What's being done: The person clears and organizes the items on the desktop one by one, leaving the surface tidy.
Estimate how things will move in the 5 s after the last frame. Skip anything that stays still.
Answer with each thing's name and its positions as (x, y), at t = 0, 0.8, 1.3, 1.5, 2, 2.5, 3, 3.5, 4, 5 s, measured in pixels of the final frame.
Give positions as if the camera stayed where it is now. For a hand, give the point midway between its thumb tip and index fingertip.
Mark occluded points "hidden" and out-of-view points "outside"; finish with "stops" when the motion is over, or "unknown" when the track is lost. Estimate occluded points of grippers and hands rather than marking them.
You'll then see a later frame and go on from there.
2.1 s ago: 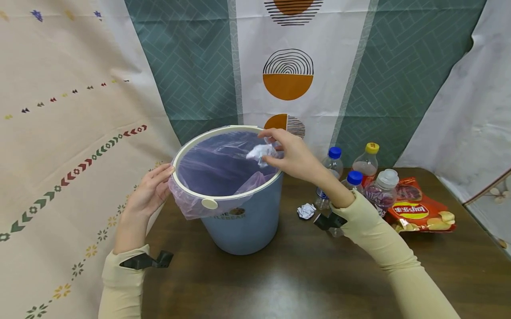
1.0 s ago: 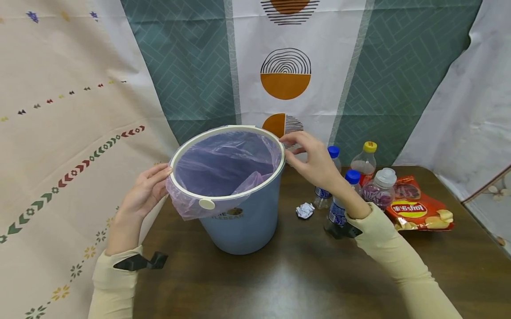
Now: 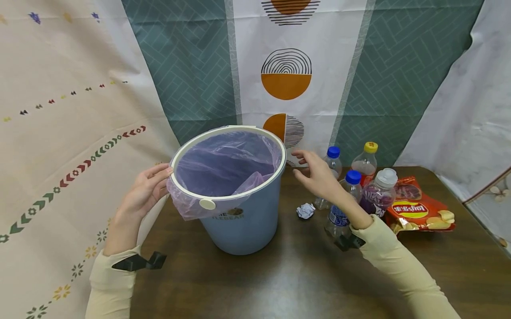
crumpled white paper ball: (306, 211) (306, 211) (306, 211) (306, 211) (300, 211) (298, 213) (297, 211) (296, 208) (295, 206) (296, 200)
right hand: (291, 162) (293, 185) (293, 198) (294, 203) (295, 210) (297, 213) (296, 216) (294, 215) (289, 210) (289, 202)

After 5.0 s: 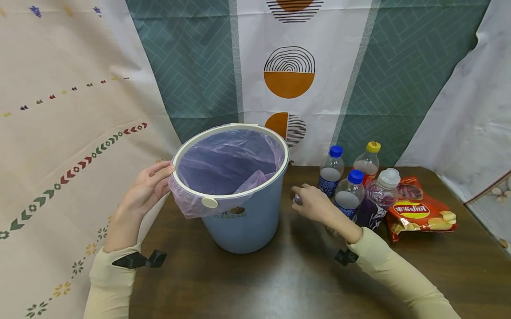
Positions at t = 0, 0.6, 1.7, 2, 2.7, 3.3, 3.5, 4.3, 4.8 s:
crumpled white paper ball: (299, 199) (300, 194) (304, 187) (306, 184) (307, 179) (308, 173) (310, 170) (312, 159) (310, 153)
right hand: (290, 201) (292, 196) (295, 189) (296, 186) (297, 180) (298, 172) (299, 169) (300, 158) (298, 151)

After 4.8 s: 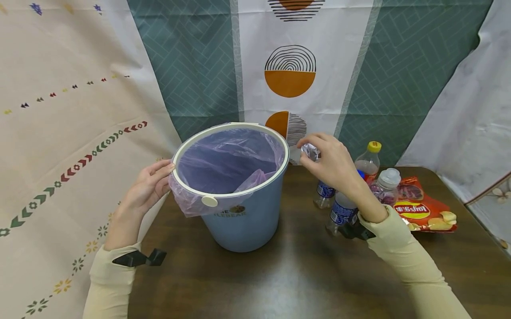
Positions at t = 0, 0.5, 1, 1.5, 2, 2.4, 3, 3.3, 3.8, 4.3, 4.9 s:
crumpled white paper ball: (311, 152) (303, 148) (295, 146) (287, 141) (277, 144) (273, 145) hidden hidden hidden hidden hidden
right hand: (298, 150) (292, 147) (284, 145) (278, 139) (268, 144) (263, 147) (252, 157) (253, 164) (266, 158) (290, 150) (315, 151)

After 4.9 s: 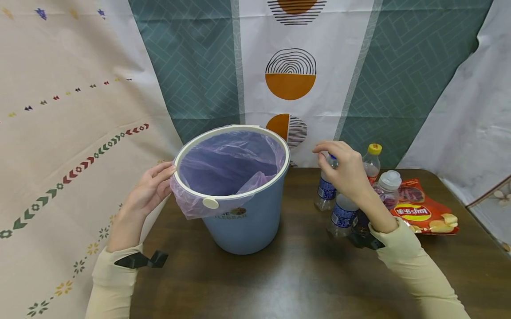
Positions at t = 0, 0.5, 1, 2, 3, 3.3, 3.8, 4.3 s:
clear plastic bottle with blue cap and blue label: (345, 208) (345, 208) (345, 208) (344, 206) (334, 205) (333, 201) (331, 192) (331, 182)
right hand: (316, 153) (337, 152) (346, 162) (343, 186) (333, 192) (331, 188) (331, 178) (332, 171)

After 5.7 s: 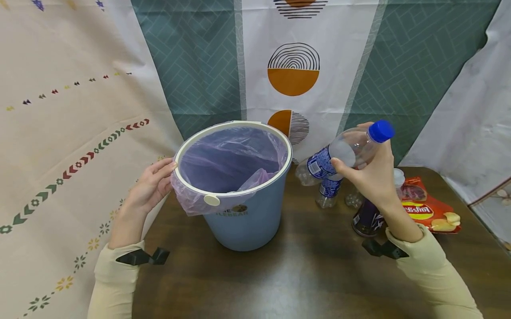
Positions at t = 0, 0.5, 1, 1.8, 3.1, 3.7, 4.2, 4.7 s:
clear plastic bottle with blue cap and blue label: (341, 154) (349, 146) (358, 135) (344, 124) (272, 154) (225, 187) stops
right hand: (346, 142) (361, 133) (369, 120) (356, 113) (275, 138) (291, 135) (307, 139) (326, 139)

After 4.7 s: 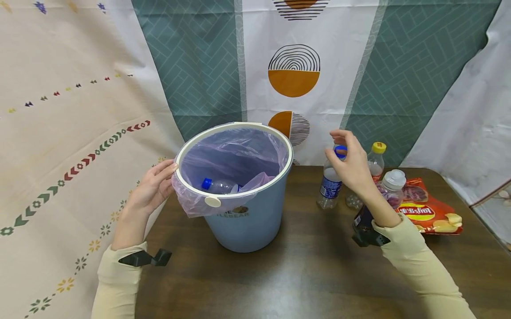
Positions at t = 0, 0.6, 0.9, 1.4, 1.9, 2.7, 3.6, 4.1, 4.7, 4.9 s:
clear plastic bottle with blue cap and blue label: (332, 178) (332, 178) (332, 178) (332, 177) (331, 178) (328, 174) (327, 169) (325, 165) (328, 161) (329, 161)
right hand: (327, 141) (339, 148) (339, 153) (338, 157) (334, 162) (329, 161) (328, 156) (330, 151) (332, 146) (333, 145)

